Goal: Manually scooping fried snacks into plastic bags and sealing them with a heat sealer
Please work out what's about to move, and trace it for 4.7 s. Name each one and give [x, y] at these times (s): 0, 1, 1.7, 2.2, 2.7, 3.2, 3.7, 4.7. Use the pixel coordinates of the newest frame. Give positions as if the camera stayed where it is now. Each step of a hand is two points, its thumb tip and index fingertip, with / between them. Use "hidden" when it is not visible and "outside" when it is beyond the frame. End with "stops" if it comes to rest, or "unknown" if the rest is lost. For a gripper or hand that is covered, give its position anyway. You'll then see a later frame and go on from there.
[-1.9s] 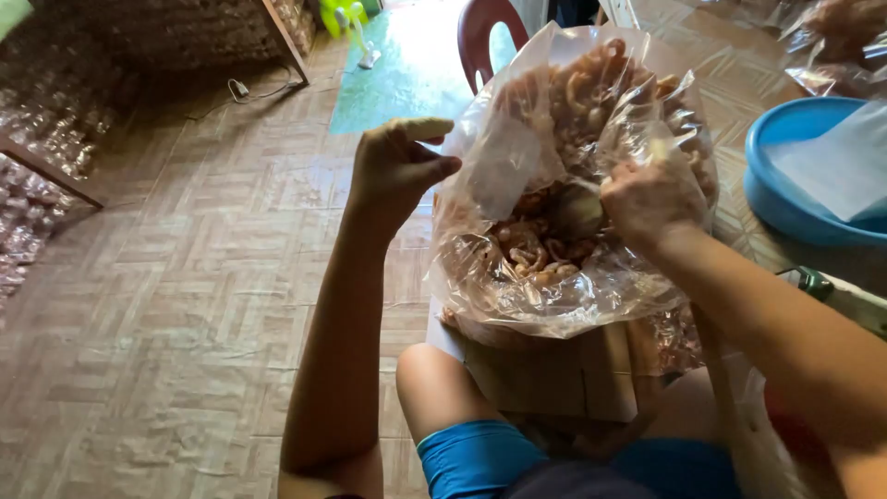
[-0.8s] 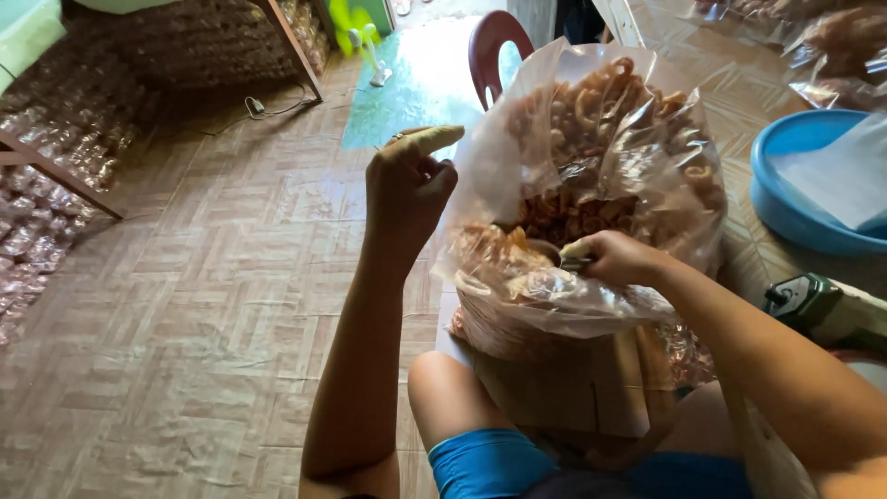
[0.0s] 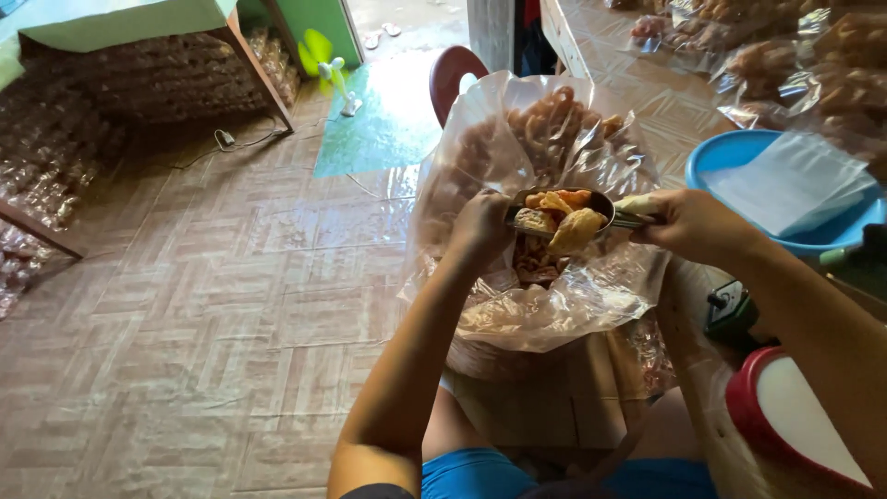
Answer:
metal scoop: [565, 219] [550, 225] [528, 260] [538, 262] stops
small clear plastic snack bag: [509, 243] [515, 250] [486, 233] [503, 233] [528, 237] [720, 291] [885, 332] outside
left hand: [513, 223]/[514, 219] [519, 245]/[514, 240] [467, 224]/[477, 201] [484, 227]/[488, 205] [514, 190]/[534, 167] [774, 243]/[793, 166] [877, 384]/outside outside
right hand: [634, 240]/[613, 221] [608, 217]/[601, 214] [558, 275]/[570, 265] [521, 220]/[536, 211] [533, 223]/[528, 181] [751, 216]/[776, 87] outside outside

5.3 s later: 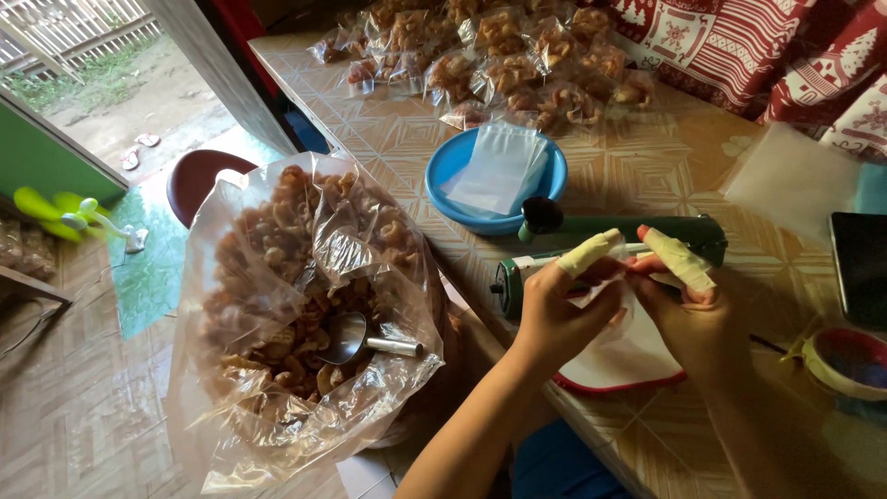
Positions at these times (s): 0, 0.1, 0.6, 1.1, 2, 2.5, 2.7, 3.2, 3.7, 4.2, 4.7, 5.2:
small clear plastic snack bag: [613, 302] [614, 306] [551, 295] [599, 310] [599, 308] [600, 306] [596, 305] [596, 297] [595, 307] [583, 397] outside hidden
green heat sealer: [617, 245] [617, 245] [617, 245] [617, 245] [617, 245] [604, 251] [602, 248] [610, 253] [614, 260] [585, 260] stops
left hand: [616, 285]/[615, 236] [620, 285]/[614, 236] [466, 279]/[444, 262] [529, 260]/[523, 243] [533, 238]/[538, 226] [560, 188]/[537, 213] [560, 183]/[541, 214] [558, 179]/[543, 222] [564, 176]/[547, 210] [517, 167]/[517, 161] [496, 206]/[504, 197] [513, 186]/[500, 172]
right hand: [634, 280]/[639, 255] [629, 285]/[634, 270] [511, 226]/[507, 222] [583, 243]/[568, 233] [571, 228]/[579, 213] [587, 202]/[599, 198] [651, 245]/[665, 233] [609, 300]/[593, 276] [599, 310]/[589, 272] [639, 444]/[588, 410] [555, 118]/[563, 75] [557, 165]/[559, 134]

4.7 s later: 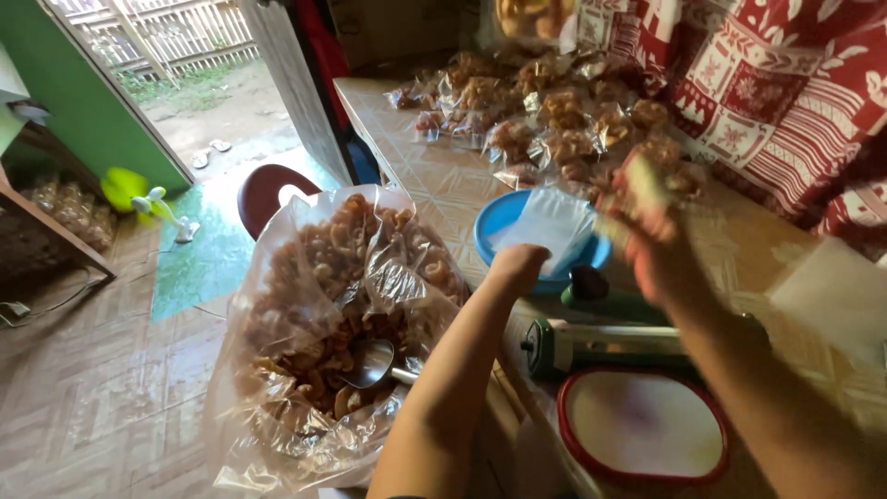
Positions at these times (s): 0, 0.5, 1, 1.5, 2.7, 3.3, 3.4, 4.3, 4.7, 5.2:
metal scoop: [369, 362] [369, 362] [369, 362] [350, 367] [366, 393] [352, 344] [361, 334] [386, 337] [405, 331] [400, 333]
small clear plastic snack bag: [554, 225] [554, 226] [430, 211] [186, 337] [184, 425] [191, 400] [211, 398] [258, 364] [334, 346] [316, 351]
left hand: [535, 264]/[544, 257] [554, 248]/[545, 233] [440, 191]/[427, 195] [194, 298]/[163, 269] [187, 368]/[213, 355] [208, 358]/[194, 338] [231, 358]/[229, 348] [259, 351]/[240, 299] [336, 334]/[323, 308] [303, 347]/[300, 311]
right hand: [613, 198]/[625, 161] [606, 239]/[611, 210] [521, 303]/[523, 289] [410, 375]/[405, 380] [409, 373]/[404, 371] [409, 359]/[408, 351] [422, 351]/[423, 340] [457, 359]/[447, 342] [477, 350]/[470, 336] [473, 353]/[464, 337]

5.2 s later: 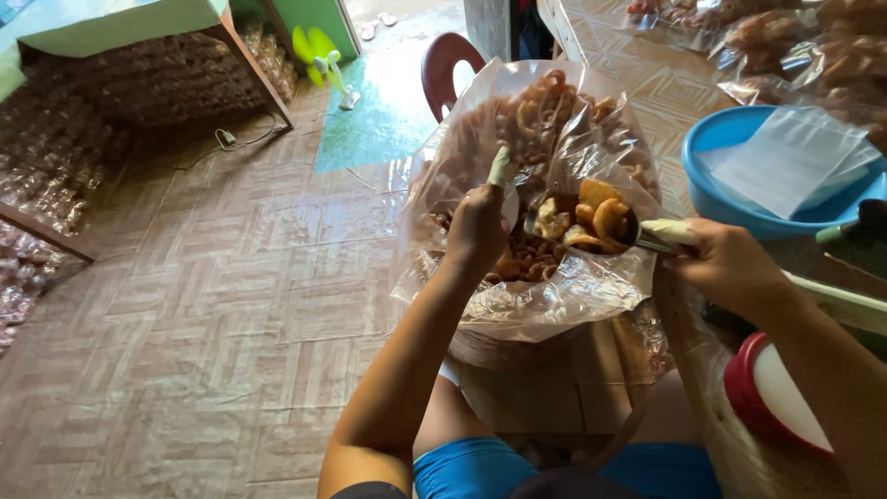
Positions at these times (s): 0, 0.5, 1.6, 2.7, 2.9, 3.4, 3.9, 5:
metal scoop: [593, 223] [583, 225] [591, 230] [551, 224] [562, 223] [563, 234] [521, 241] [536, 278]
small clear plastic snack bag: [511, 215] [522, 228] [529, 236] [500, 243] [496, 233] [491, 233] [485, 230] [495, 237]
left hand: [487, 212]/[494, 177] [523, 213]/[507, 161] [523, 203]/[528, 163] [479, 216]/[479, 181] [465, 212]/[471, 179] [460, 198]/[465, 181] [463, 208]/[459, 181] [493, 202]/[486, 163]
right hand: [669, 267]/[662, 248] [678, 254]/[673, 258] [666, 265]/[653, 251] [651, 228]/[616, 228] [665, 239]/[637, 230] [650, 267]/[628, 239] [543, 268]/[550, 258] [498, 226]/[505, 214]

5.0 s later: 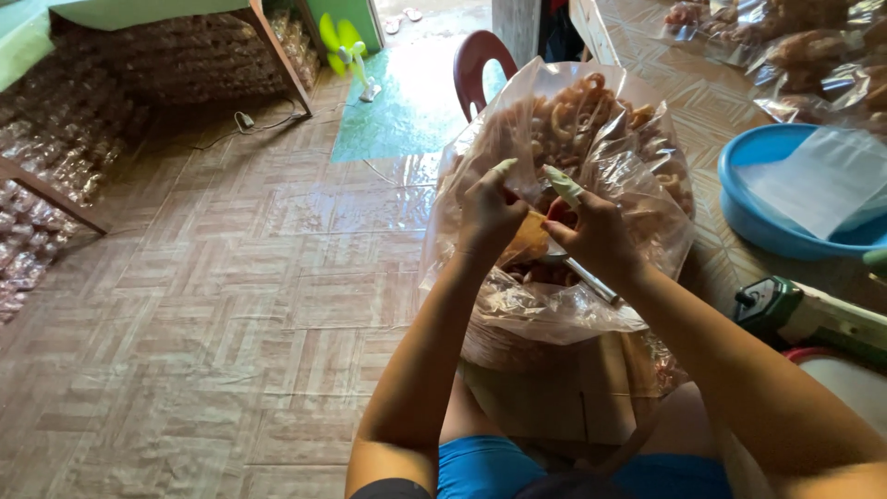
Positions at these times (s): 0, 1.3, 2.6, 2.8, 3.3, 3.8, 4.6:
small clear plastic snack bag: [527, 238] [599, 233] [597, 225] [600, 221] [600, 235] [612, 237] [874, 409]
left hand: [527, 203]/[522, 164] [545, 265]/[555, 254] [509, 265]/[522, 239] [515, 260]/[520, 220] [526, 254]/[523, 210] [572, 271]/[564, 206] [858, 452]/outside
right hand: [532, 228]/[540, 216] [676, 192]/[690, 107] [686, 183]/[736, 104] [694, 179]/[743, 108] [687, 207]/[728, 130] [660, 214]/[698, 151] [885, 366]/[864, 277]

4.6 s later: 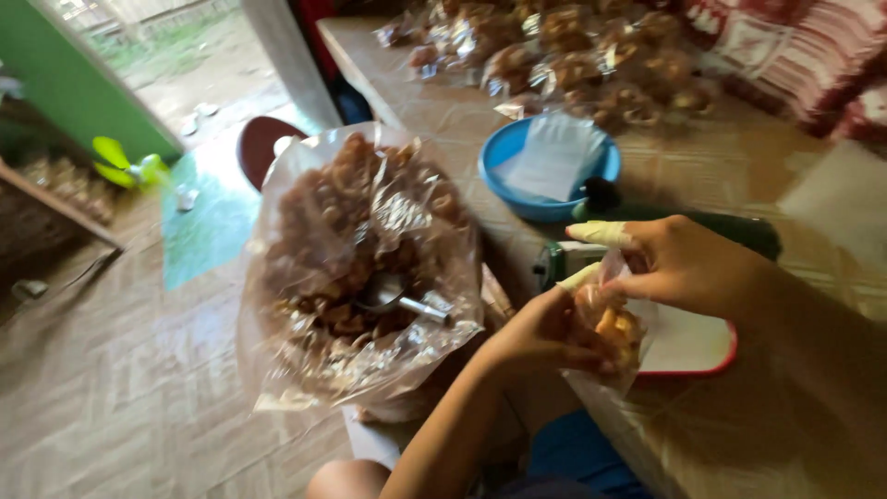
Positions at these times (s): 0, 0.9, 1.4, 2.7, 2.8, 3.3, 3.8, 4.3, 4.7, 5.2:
small clear plastic snack bag: [610, 327] [656, 263] [656, 279] [585, 273] [589, 272] [658, 297] [646, 305] [652, 305] stops
green heat sealer: [665, 247] [665, 247] [665, 247] [665, 247] [665, 247] [665, 247] [665, 247] [649, 213] [636, 204] [653, 211]
left hand: [610, 368]/[627, 304] [666, 308]/[641, 227] [651, 277]/[640, 244] [510, 263]/[490, 240] [519, 255]/[503, 240] [591, 237]/[586, 227] [608, 208]/[593, 217] [624, 172]/[597, 195] stops
right hand: [601, 293]/[567, 232] [664, 291]/[680, 249] [657, 288]/[670, 262] [557, 220]/[550, 215] [562, 216]/[556, 210] [658, 238]/[636, 231] [625, 223]/[629, 216] [641, 220]/[635, 212] [642, 217]/[639, 213] [645, 215]/[634, 203]

